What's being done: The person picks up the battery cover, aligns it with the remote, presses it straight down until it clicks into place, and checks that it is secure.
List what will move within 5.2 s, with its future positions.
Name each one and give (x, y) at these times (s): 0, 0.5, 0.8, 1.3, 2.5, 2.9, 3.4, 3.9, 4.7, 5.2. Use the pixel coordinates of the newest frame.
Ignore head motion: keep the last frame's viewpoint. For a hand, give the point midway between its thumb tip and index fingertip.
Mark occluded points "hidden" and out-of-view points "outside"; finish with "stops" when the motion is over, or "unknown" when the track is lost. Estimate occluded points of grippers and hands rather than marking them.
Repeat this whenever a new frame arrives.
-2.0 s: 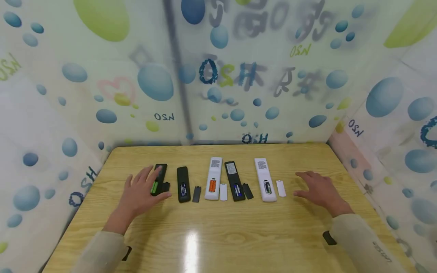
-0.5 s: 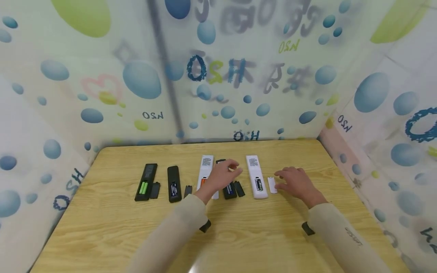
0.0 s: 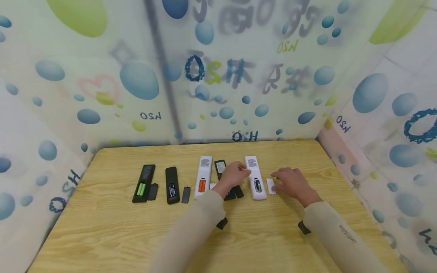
white remote with black batteries: (255, 177) (255, 178) (256, 178) (255, 178) (255, 174) (251, 168) (243, 168) (233, 174) (220, 184) (220, 184)
white battery cover: (271, 186) (271, 186) (270, 186) (271, 187) (272, 188) (272, 184) (270, 186) (262, 189) (247, 193) (243, 194)
left hand: (245, 170) (248, 168) (248, 169) (249, 173) (247, 165) (244, 160) (236, 159) (227, 164) (215, 176) (214, 175)
right hand: (269, 183) (267, 185) (266, 186) (266, 186) (268, 181) (268, 178) (265, 180) (258, 182) (243, 186) (239, 186)

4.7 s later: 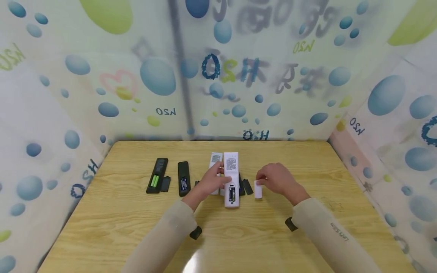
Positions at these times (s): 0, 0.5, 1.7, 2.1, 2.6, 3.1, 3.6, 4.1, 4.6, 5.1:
white battery cover: (258, 190) (254, 190) (234, 193) stops
right hand: (253, 183) (249, 183) (231, 186) (228, 186) (228, 188) (228, 188) (228, 188) (229, 187) (233, 183) (233, 183)

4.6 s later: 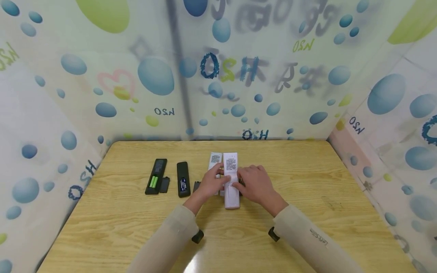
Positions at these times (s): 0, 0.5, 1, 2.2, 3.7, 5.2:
white remote with black batteries: (231, 180) (231, 181) (231, 181) (231, 181) (230, 181) (248, 175)
white battery cover: (232, 195) (232, 195) (232, 195) (232, 196) (231, 197) (250, 189)
left hand: (225, 169) (225, 169) (225, 170) (225, 169) (224, 170) (242, 165)
right hand: (233, 183) (232, 183) (232, 184) (232, 185) (231, 189) (264, 176)

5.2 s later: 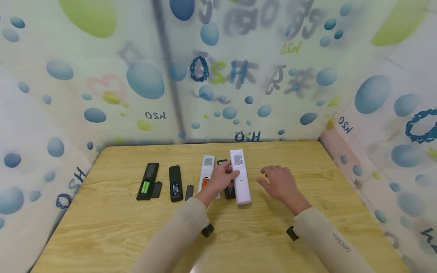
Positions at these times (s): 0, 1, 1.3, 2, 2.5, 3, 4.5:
white remote with black batteries: (240, 177) (262, 172) (263, 172) (262, 172) (257, 166) stops
white battery cover: (242, 191) (265, 191) stops
left hand: (234, 167) (256, 169) (256, 171) (257, 174) (254, 173) (235, 162) (222, 170)
right hand: (256, 177) (277, 179) (276, 181) (274, 183) (272, 182) (260, 182) (237, 186)

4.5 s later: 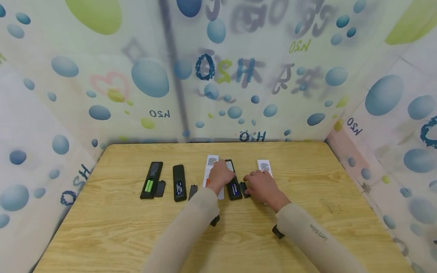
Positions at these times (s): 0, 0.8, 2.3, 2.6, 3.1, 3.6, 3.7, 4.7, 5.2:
black remote with white label: (233, 182) (233, 181) (235, 180) (236, 179) (237, 172) (233, 180) (231, 183) (223, 190) (223, 189)
black battery cover: (244, 190) (245, 190) (249, 191) (250, 191) (253, 186) (253, 193) (252, 194) (241, 202) (228, 202)
left hand: (226, 170) (227, 171) (227, 169) (226, 165) (230, 157) (228, 164) (227, 166) (218, 174) (218, 174)
right hand: (241, 187) (240, 187) (244, 186) (246, 186) (249, 180) (248, 187) (248, 189) (235, 196) (224, 197)

